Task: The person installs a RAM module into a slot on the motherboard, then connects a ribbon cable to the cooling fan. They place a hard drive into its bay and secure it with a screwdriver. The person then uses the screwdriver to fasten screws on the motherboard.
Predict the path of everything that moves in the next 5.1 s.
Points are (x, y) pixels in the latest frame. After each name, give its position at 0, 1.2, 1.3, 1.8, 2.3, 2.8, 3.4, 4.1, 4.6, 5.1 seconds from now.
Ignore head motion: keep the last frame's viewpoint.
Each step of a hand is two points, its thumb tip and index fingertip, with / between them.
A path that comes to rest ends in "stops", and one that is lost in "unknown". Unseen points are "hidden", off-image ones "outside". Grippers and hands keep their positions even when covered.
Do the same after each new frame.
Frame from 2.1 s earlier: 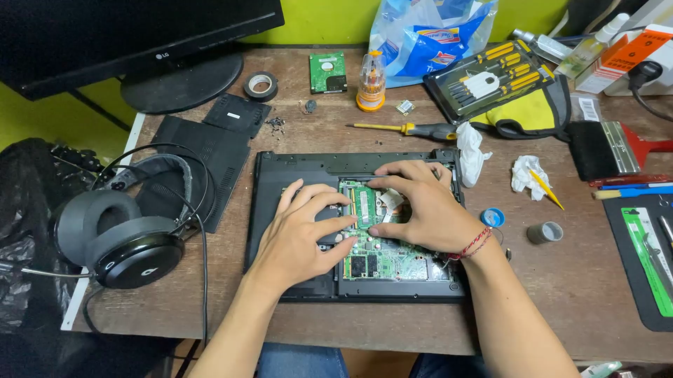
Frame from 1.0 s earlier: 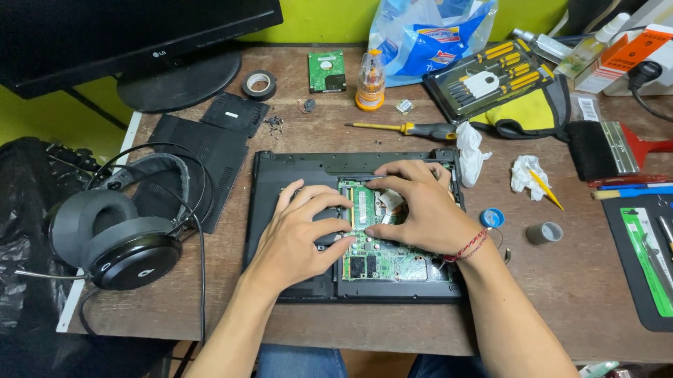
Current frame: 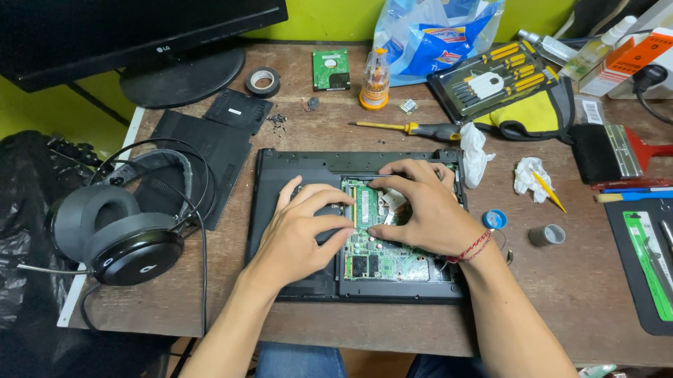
left hand: (349, 230)/(350, 231) (353, 182)/(352, 185) (354, 182)/(353, 186) (353, 184)/(351, 186) (352, 183)/(352, 187) (351, 181)/(352, 185) (358, 221)/(358, 188) (352, 233)/(351, 215) (358, 234)/(353, 231) (358, 247)/(354, 243)

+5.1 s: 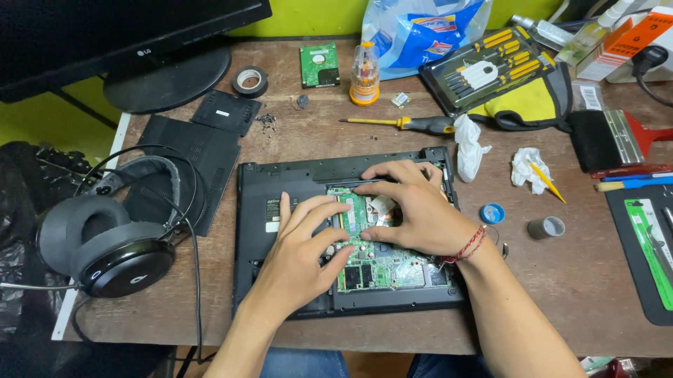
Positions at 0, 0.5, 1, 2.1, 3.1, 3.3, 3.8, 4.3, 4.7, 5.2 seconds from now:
left hand: (351, 248)/(347, 245) (349, 238)/(352, 237) (348, 235)/(350, 238) (345, 235)/(348, 239) (334, 236)/(345, 240) (333, 235)/(345, 240) (330, 233)/(347, 240) (322, 226)/(344, 223) (326, 220)/(341, 209) (350, 241)/(341, 191)

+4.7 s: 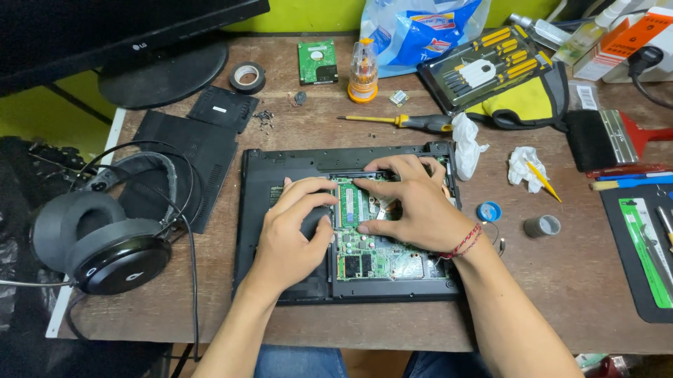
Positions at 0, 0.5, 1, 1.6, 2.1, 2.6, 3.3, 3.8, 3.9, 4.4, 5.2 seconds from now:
left hand: (323, 217)/(338, 206) (347, 237)/(339, 187) (347, 233)/(347, 184) (342, 230)/(344, 186) (335, 231)/(343, 184) (347, 234)/(347, 183) (346, 233)/(346, 185) (345, 231)/(346, 185) (346, 232)/(345, 187) (351, 232)/(349, 184) (277, 221)/(263, 179)
right hand: (360, 231)/(357, 186) (362, 230)/(359, 187) (361, 231)/(359, 182) (360, 231)/(357, 193) (362, 231)/(357, 184) (361, 232)/(359, 179) (359, 230)/(359, 185) (361, 231)/(359, 183) (360, 229)/(359, 184) (360, 234)/(358, 182) (366, 241)/(363, 209)

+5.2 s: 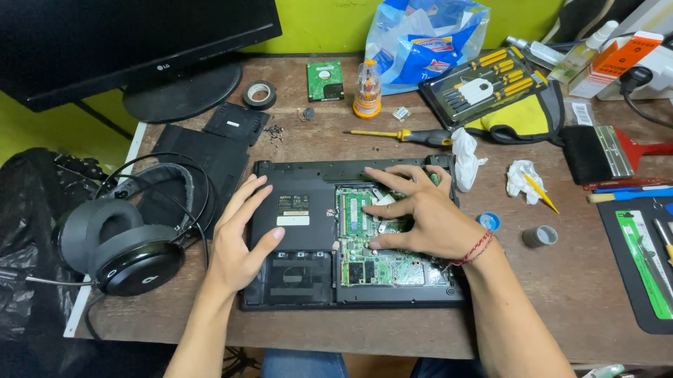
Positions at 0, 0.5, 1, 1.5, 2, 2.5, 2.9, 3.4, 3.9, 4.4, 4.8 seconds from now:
left hand: (285, 228)/(272, 189) (287, 230)/(279, 191) (286, 231)/(279, 193) (286, 231)/(280, 193) (286, 230)/(281, 196) (285, 229)/(281, 196) (287, 230)/(282, 196) (284, 229)/(280, 197) (278, 222)/(261, 181) (277, 219)/(255, 177) (275, 221)/(254, 177)
right hand: (368, 248)/(366, 217) (366, 257)/(362, 217) (363, 239)/(361, 197) (359, 235)/(355, 197) (358, 237)/(356, 195) (358, 237)/(359, 193) (358, 237)/(355, 197) (371, 219)/(371, 179) (449, 141)/(447, 131) (388, 240)/(385, 212) (400, 227)/(404, 197)

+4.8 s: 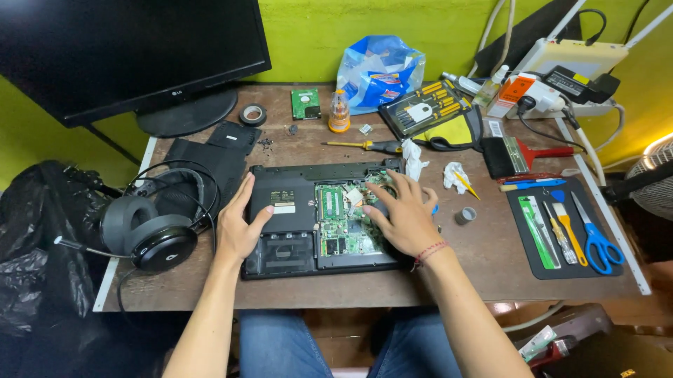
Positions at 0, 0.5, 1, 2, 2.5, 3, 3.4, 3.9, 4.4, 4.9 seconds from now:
small dark coin-cell battery: (293, 129) (293, 129) (293, 129) (293, 129) (293, 129) (293, 129) (293, 129) (293, 129) (293, 129) (313, 163)
left hand: (272, 208)/(254, 176) (273, 210)/(259, 182) (294, 206)/(293, 194) (308, 193)/(311, 185) (308, 192)/(309, 186) (308, 192)/(308, 185) (308, 192)/(309, 185) (305, 188)/(309, 185) (267, 137)/(272, 131) (282, 139)/(287, 136)
right hand: (365, 209)/(368, 188) (377, 237)/(381, 216) (380, 227)/(377, 224) (373, 223)/(371, 224) (400, 213)/(392, 210) (410, 213)/(389, 214) (426, 215)/(395, 215) (396, 208)/(387, 209) (357, 206)/(354, 203) (376, 200)/(366, 199)

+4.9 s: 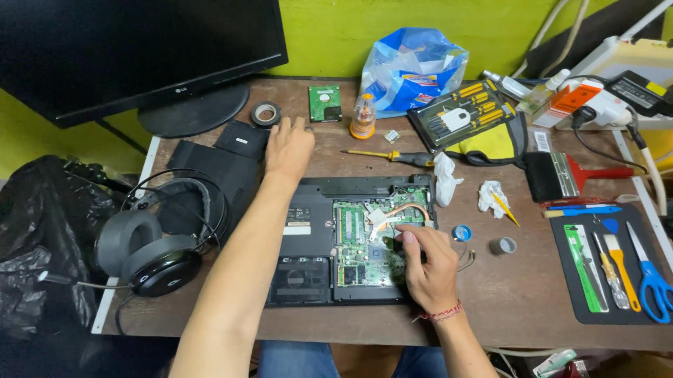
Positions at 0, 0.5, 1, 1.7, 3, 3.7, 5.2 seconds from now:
small dark coin-cell battery: (331, 176) (358, 228) (391, 293) (397, 279) (392, 290) (385, 288) (376, 242)
left hand: (297, 143)/(303, 140) (365, 203)/(371, 203) (374, 296)/(382, 304) (366, 273)/(369, 263) (379, 284)/(387, 292) (384, 278)/(386, 282) (334, 216)/(336, 209)
right hand: (408, 236)/(395, 230) (424, 229)/(405, 224) (390, 307)/(382, 284) (394, 294)/(400, 270) (395, 301)/(398, 286) (389, 283)/(391, 281) (381, 241)/(379, 229)

